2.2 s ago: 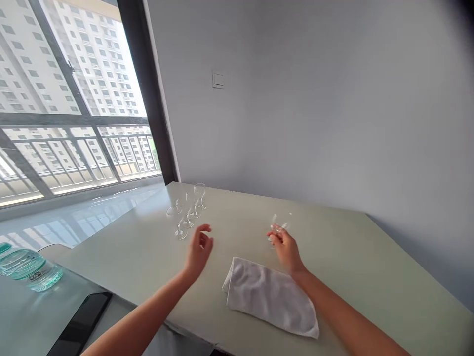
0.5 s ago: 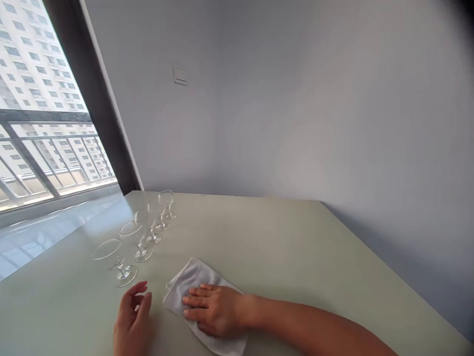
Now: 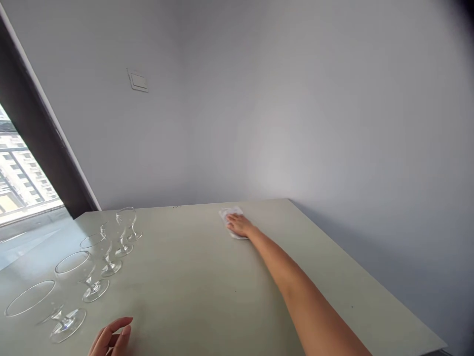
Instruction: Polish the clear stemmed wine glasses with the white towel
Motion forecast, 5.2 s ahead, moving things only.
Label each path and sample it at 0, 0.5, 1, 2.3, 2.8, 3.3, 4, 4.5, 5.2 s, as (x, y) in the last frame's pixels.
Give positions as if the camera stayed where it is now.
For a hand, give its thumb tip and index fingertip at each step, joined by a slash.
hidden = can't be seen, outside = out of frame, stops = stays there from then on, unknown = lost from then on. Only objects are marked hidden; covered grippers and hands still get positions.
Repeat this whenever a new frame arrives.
white towel: (233, 222) (314, 236) (236, 251) (229, 273) (220, 286) (209, 302) (223, 292) (232, 284) (223, 289)
clear stemmed wine glass: (46, 310) (46, 310) (46, 310) (101, 288) (204, 249) (209, 261) (211, 263) (214, 264) (217, 265)
right hand: (228, 227)/(228, 221) (307, 234)/(310, 228) (228, 260)/(231, 242) (236, 254)/(216, 258) unknown

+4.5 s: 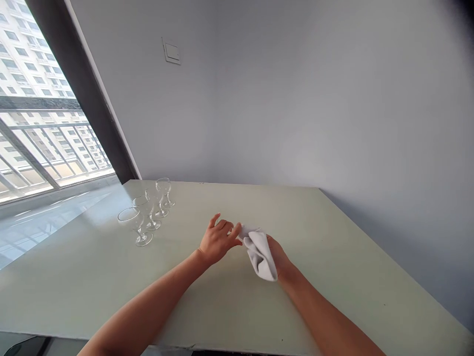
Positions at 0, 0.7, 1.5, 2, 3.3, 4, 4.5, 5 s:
white towel: (259, 253) (250, 256) (249, 235) (255, 242) (225, 263) (225, 271) stops
clear stemmed wine glass: (241, 234) (243, 235) (247, 230) (247, 220) (222, 221) (218, 218) (287, 202) (313, 199)
left hand: (240, 239)/(240, 226) (238, 242)/(236, 235) (237, 243)/(237, 249) (236, 241)/(244, 232) (231, 217)/(224, 214) (228, 220)/(217, 212) (237, 231)/(231, 218) (235, 232)/(233, 221)
right hand: (252, 235)/(253, 242) (248, 249)/(246, 250) (249, 232)/(244, 229) (271, 224)/(254, 230) (243, 257)/(227, 252) (234, 236)/(231, 227) (278, 208)/(279, 207) (307, 207)/(307, 206)

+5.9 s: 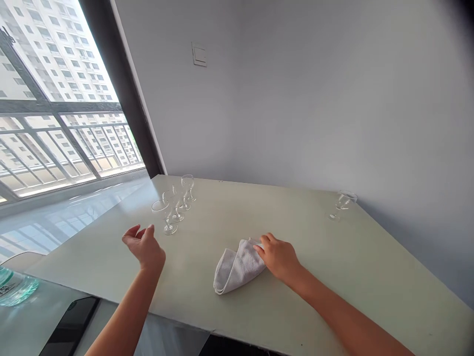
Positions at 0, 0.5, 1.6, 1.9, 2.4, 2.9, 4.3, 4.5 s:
white towel: (239, 266) (244, 264) (253, 236) (250, 238) (256, 243) (267, 248) (279, 218) (245, 228)
clear stemmed wine glass: (164, 217) (165, 215) (249, 223) (250, 223) (253, 227) (254, 238) (243, 215) (243, 227)
left hand: (153, 225)/(139, 226) (176, 218)/(164, 213) (251, 231)/(251, 228) (243, 228)/(246, 225) (243, 228)/(253, 221) (254, 242)/(250, 247) (238, 222)/(236, 225) (238, 234)/(239, 236)
right hand: (257, 246)/(262, 250) (268, 248)/(268, 247) (264, 219)/(257, 220) (253, 237)/(250, 226) (265, 226)/(257, 232) (269, 238)/(261, 238) (280, 224)/(276, 224) (252, 241)/(246, 227)

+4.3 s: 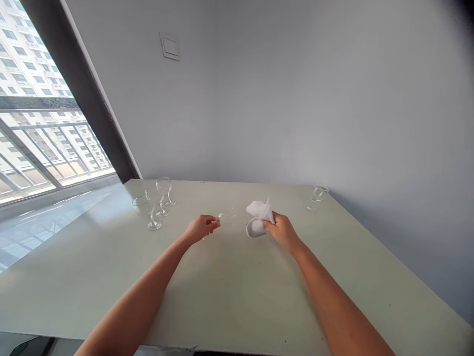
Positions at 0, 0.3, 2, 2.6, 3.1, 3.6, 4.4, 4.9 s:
white towel: (259, 217) (226, 230) (231, 236) (229, 251) (238, 229) (237, 239) (226, 263) (226, 263)
clear stemmed wine glass: (224, 217) (225, 229) (245, 219) (222, 223) (208, 214) (212, 212) (219, 221) (301, 199)
left hand: (219, 224)/(218, 228) (220, 237)/(222, 239) (231, 238)/(234, 221) (230, 226)/(226, 216) (211, 209)/(205, 208) (212, 209)/(217, 209) (227, 226)/(214, 207) (231, 233)/(233, 227)
right hand: (260, 222)/(257, 222) (233, 243)/(227, 229) (236, 233)/(232, 230) (232, 243)/(231, 251) (247, 238)/(239, 233) (238, 232)/(233, 233) (231, 228)/(231, 227) (293, 206)/(292, 211)

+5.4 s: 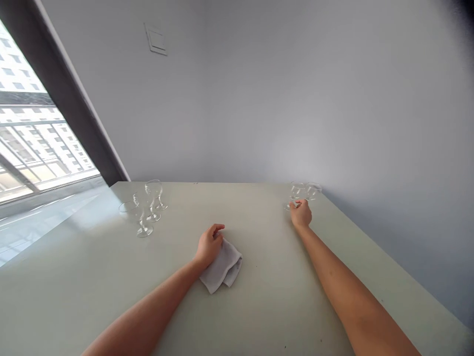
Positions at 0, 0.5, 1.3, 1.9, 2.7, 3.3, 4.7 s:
white towel: (223, 267) (212, 258) (236, 240) (269, 249) (248, 266) (250, 250) (250, 243)
clear stemmed wine glass: (137, 218) (137, 218) (135, 219) (211, 214) (236, 237) (241, 237) (248, 249)
left hand: (220, 236)/(224, 229) (191, 221)/(191, 213) (150, 217)/(137, 217) (216, 222)/(209, 211) (229, 241)/(238, 229) (234, 243)/(235, 234) (235, 251)/(242, 235)
right hand: (289, 203)/(291, 203) (226, 272)/(216, 271) (247, 239)/(245, 249) (274, 219)/(272, 228) (241, 244)/(237, 243) (247, 247)/(243, 245) (250, 234)/(245, 241)

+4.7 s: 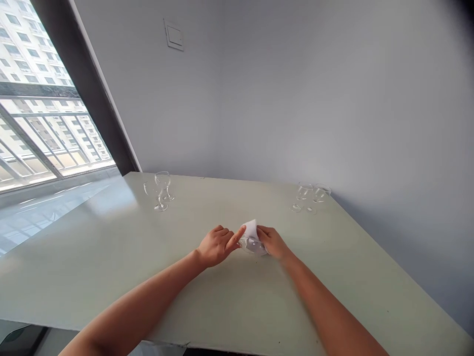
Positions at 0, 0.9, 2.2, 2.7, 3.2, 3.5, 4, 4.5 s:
white towel: (253, 238) (245, 234) (238, 244) (240, 239) (233, 251) (236, 247) (243, 244) (242, 246)
clear stemmed wine glass: (250, 243) (246, 220) (224, 223) (219, 219) (221, 221) (234, 215) (286, 196) (288, 195)
left hand: (237, 245)/(245, 229) (234, 235)/(239, 217) (228, 221)/(233, 228) (232, 226)/(220, 212) (232, 228)/(222, 214) (238, 238)/(229, 217) (242, 250)/(242, 235) (239, 240)/(238, 230)
right hand: (253, 229)/(248, 236) (250, 231)/(243, 230) (239, 253)/(239, 256) (245, 233)/(234, 242) (241, 231)/(241, 229) (243, 221)/(241, 222) (281, 202)/(280, 206) (274, 214)/(272, 210)

